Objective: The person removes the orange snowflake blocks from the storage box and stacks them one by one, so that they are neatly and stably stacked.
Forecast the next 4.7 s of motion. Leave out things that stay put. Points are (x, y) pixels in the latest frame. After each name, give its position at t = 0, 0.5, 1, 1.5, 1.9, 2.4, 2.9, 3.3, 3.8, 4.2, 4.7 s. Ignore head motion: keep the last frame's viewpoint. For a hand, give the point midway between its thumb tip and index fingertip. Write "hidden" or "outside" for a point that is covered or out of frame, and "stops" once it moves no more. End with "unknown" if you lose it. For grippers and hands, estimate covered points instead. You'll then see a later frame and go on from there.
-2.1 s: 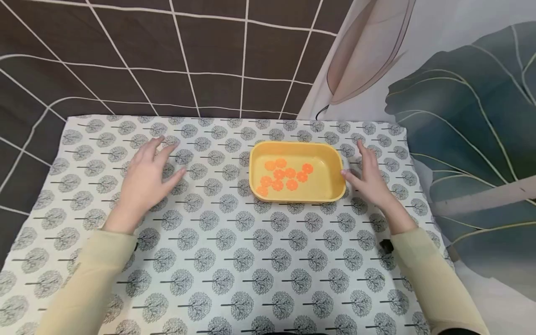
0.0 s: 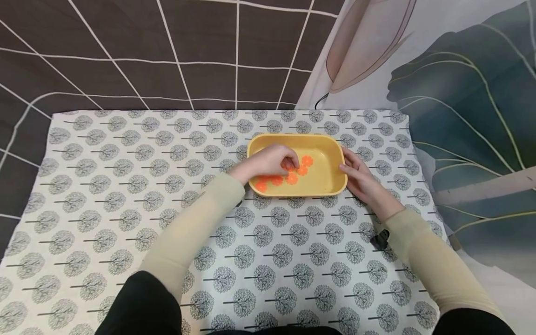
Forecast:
orange snowflake block: (292, 179) (292, 178) (292, 176) (290, 175) (286, 166) (265, 153) (234, 164) (227, 172) stops
left hand: (296, 172) (297, 178) (297, 178) (294, 172) (289, 161) (266, 147) (235, 158) (229, 167) (227, 168) (225, 167) (231, 160)

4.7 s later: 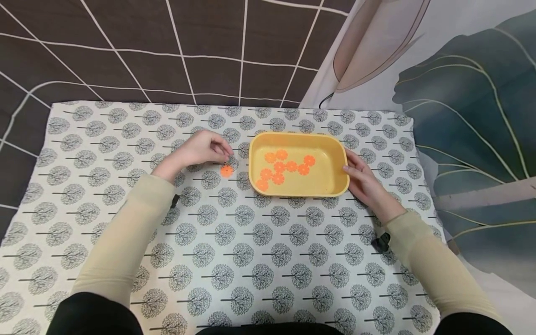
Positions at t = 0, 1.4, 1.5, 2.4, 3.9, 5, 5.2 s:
orange snowflake block: (262, 184) (262, 184) (262, 184) (262, 184) (268, 184) (274, 177) (275, 170)
left hand: (232, 157) (274, 175) (273, 176) (267, 183) (267, 181) (280, 174) (279, 167)

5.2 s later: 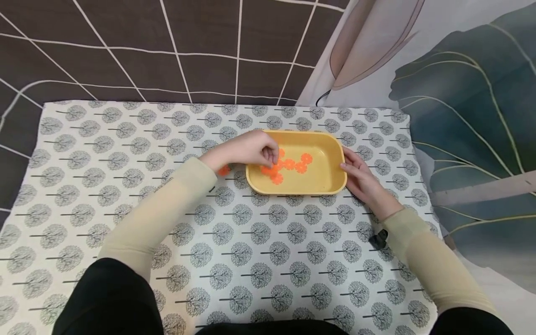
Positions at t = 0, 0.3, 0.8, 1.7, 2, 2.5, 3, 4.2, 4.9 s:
orange snowflake block: (272, 168) (262, 160) (232, 162) (224, 169) stops
left hand: (276, 166) (264, 155) (233, 157) (224, 165) (225, 166) (224, 164) (233, 150) (285, 170) (281, 178)

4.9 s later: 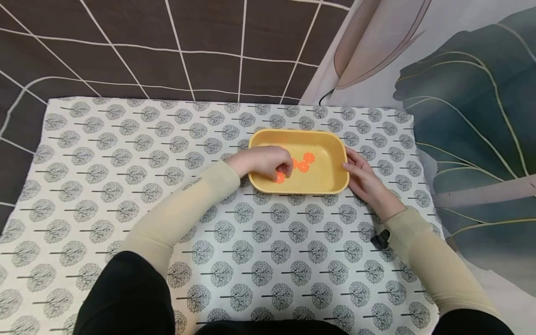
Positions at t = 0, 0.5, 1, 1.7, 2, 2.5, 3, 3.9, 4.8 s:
orange snowflake block: (280, 178) (281, 176) (282, 176) (273, 157) (253, 151) (232, 158) (226, 165) stops
left hand: (283, 177) (283, 178) (289, 176) (275, 152) (255, 145) (233, 153) (227, 159) (226, 162) (244, 143)

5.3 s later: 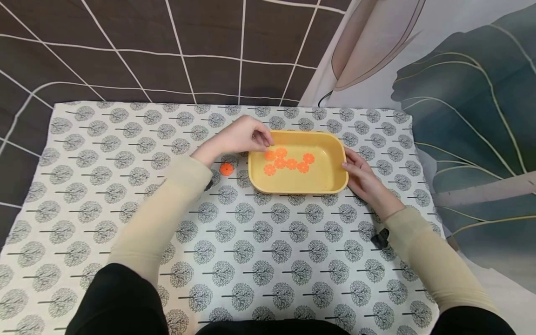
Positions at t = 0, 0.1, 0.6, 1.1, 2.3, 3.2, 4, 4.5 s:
orange snowflake block: (270, 169) (270, 169) (270, 169) (270, 169) (273, 170) (276, 156) (234, 156) (227, 164)
left hand: (271, 147) (274, 150) (276, 165) (273, 168) (275, 171) (277, 152) (235, 151) (227, 159)

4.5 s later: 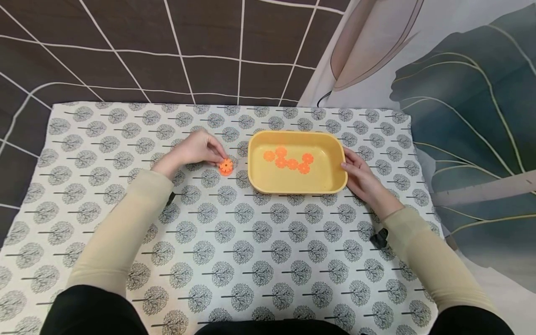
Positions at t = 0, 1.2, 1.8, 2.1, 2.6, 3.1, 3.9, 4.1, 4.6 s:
left hand: (226, 159) (227, 163) (228, 153) (235, 144) (256, 139) (272, 146) (273, 153) stops

